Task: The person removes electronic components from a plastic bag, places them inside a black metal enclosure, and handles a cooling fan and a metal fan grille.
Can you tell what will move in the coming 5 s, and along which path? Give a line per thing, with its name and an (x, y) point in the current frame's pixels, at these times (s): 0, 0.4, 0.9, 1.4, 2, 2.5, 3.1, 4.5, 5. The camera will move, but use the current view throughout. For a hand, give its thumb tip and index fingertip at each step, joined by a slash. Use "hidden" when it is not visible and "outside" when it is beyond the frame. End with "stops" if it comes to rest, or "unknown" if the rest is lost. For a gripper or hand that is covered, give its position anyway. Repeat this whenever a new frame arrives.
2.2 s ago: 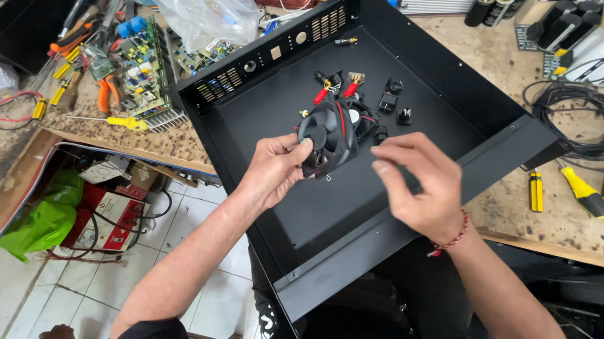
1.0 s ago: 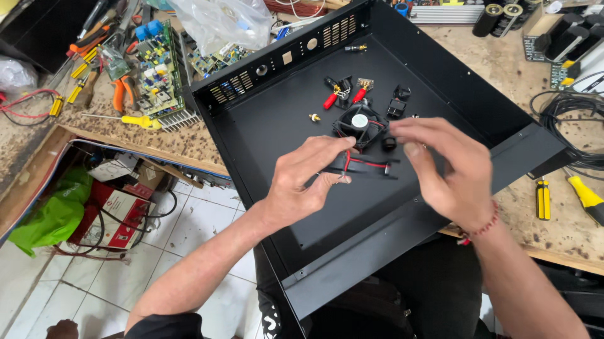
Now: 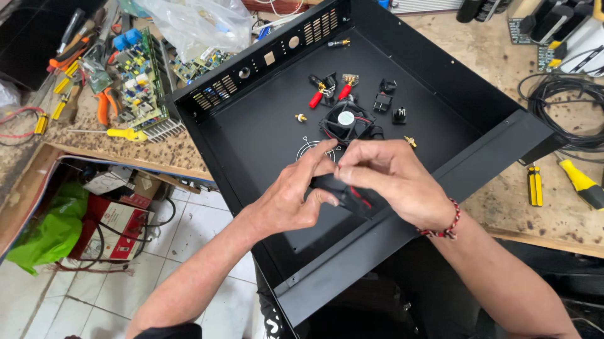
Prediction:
black cooling fan with red wire: (342, 193) (336, 177) (332, 172) (289, 120) (282, 128) (291, 155) (307, 190) (312, 242) (305, 241)
left hand: (324, 187)/(333, 142) (325, 175)/(320, 131) (333, 158)/(331, 139) (277, 124)/(262, 140) (271, 145)/(249, 149) (286, 175)/(253, 187) (279, 196)/(270, 183) (312, 252)/(319, 251) (318, 250)/(335, 223)
right hand: (341, 171)/(340, 177) (355, 169)/(352, 161) (374, 156)/(369, 162) (442, 118)/(442, 117) (487, 73)/(491, 77) (379, 121)/(377, 89) (329, 219)/(284, 151) (342, 312)/(330, 306) (330, 306)/(337, 288)

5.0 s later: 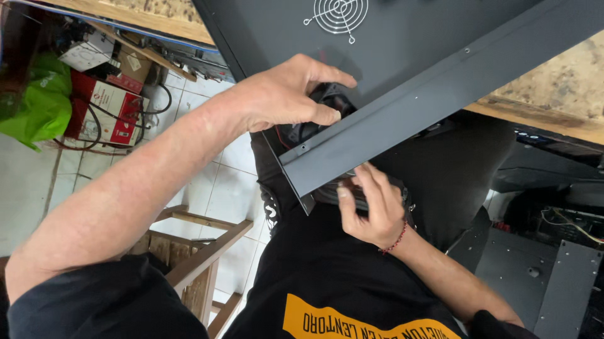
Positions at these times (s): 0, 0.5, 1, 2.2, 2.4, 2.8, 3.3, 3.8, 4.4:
black cooling fan with red wire: (321, 108) hidden hidden (320, 99) (318, 64) outside (340, 45) (321, 36) (323, 56)
black metal enclosure: (387, 28) (384, 52) (386, 65) outside stops
left hand: (338, 119)/(361, 90) (341, 120)/(362, 109) (331, 120)/(331, 141) (337, 101)/(358, 90) (314, 53)/(343, 37) outside (314, 60)/outside (311, 29)/(326, 6) (315, 41)/(291, 46)
right hand: (343, 185)/(353, 167) (330, 201)/(330, 180) (407, 199)/(406, 191) (389, 68)/(376, 52) (412, 27)/(393, 10) (397, 30)/outside (411, 4)/outside (391, 20)/(416, 30) (373, 39)/outside

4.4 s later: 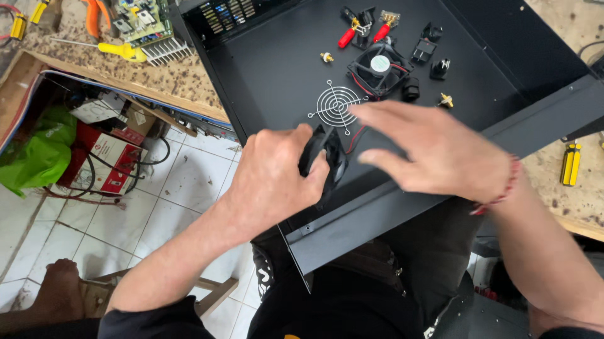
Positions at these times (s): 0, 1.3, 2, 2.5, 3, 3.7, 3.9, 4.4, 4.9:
black cooling fan with red wire: (326, 165) (325, 147) (330, 143) (320, 148) (319, 155) (340, 168) (337, 165) (329, 154) (327, 177)
left hand: (319, 154)/(301, 156) (324, 132)/(358, 175) (333, 137)/(361, 89) (298, 82)/(347, 129) (299, 104)/(346, 137) (322, 158)/(317, 110) (339, 183)/(351, 138) (316, 160)/(331, 137) (316, 196)/(332, 158)
right hand: (364, 155)/(352, 113) (380, 120)/(375, 116) (384, 126)/(379, 137) (377, 132)/(370, 134) (369, 156)/(358, 126) (359, 186)/(347, 143) (354, 178)/(348, 157) (373, 155)/(387, 160) (387, 151)/(389, 163)

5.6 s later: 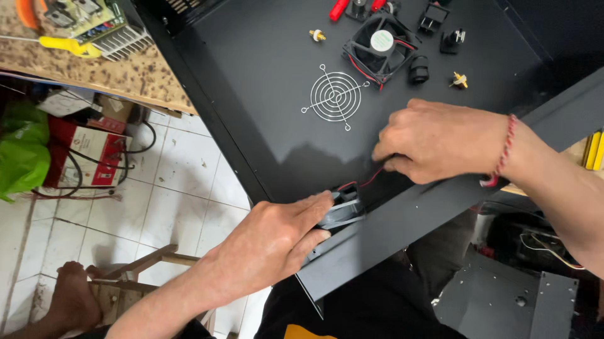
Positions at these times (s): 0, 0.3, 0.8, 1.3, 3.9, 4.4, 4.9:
black cooling fan with red wire: (338, 207) (331, 208) (310, 208) (323, 224) hidden hidden hidden
black metal enclosure: (389, 87) (389, 87) (389, 87) (374, 116) (412, 146) (450, 151) (426, 118)
left hand: (326, 232)/(333, 200) (329, 232)/(323, 207) (286, 217)/(293, 188) (326, 229)/(315, 236) (351, 246)/(335, 247) (368, 259)/(370, 219) (344, 309)/(347, 265)
right hand: (393, 162)/(387, 167) (354, 205)/(323, 185) (342, 213)/(329, 213) (343, 213)/(364, 211) outside unknown

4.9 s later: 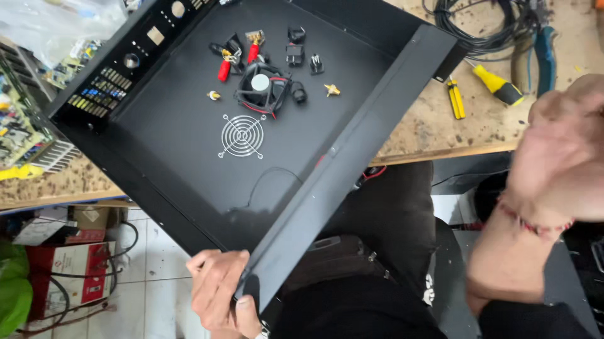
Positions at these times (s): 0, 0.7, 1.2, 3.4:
round metal fan grille: (242, 136) (245, 124) (251, 122) (226, 89)
black metal enclosure: (274, 118) (278, 100) (295, 95) (295, 95)
left hand: (240, 296)/(250, 261) (215, 263)/(222, 264) (207, 163)/(194, 147) (208, 89)/(205, 62)
right hand: outside (259, 136)/(223, 116) (264, 130)/(249, 109) unknown

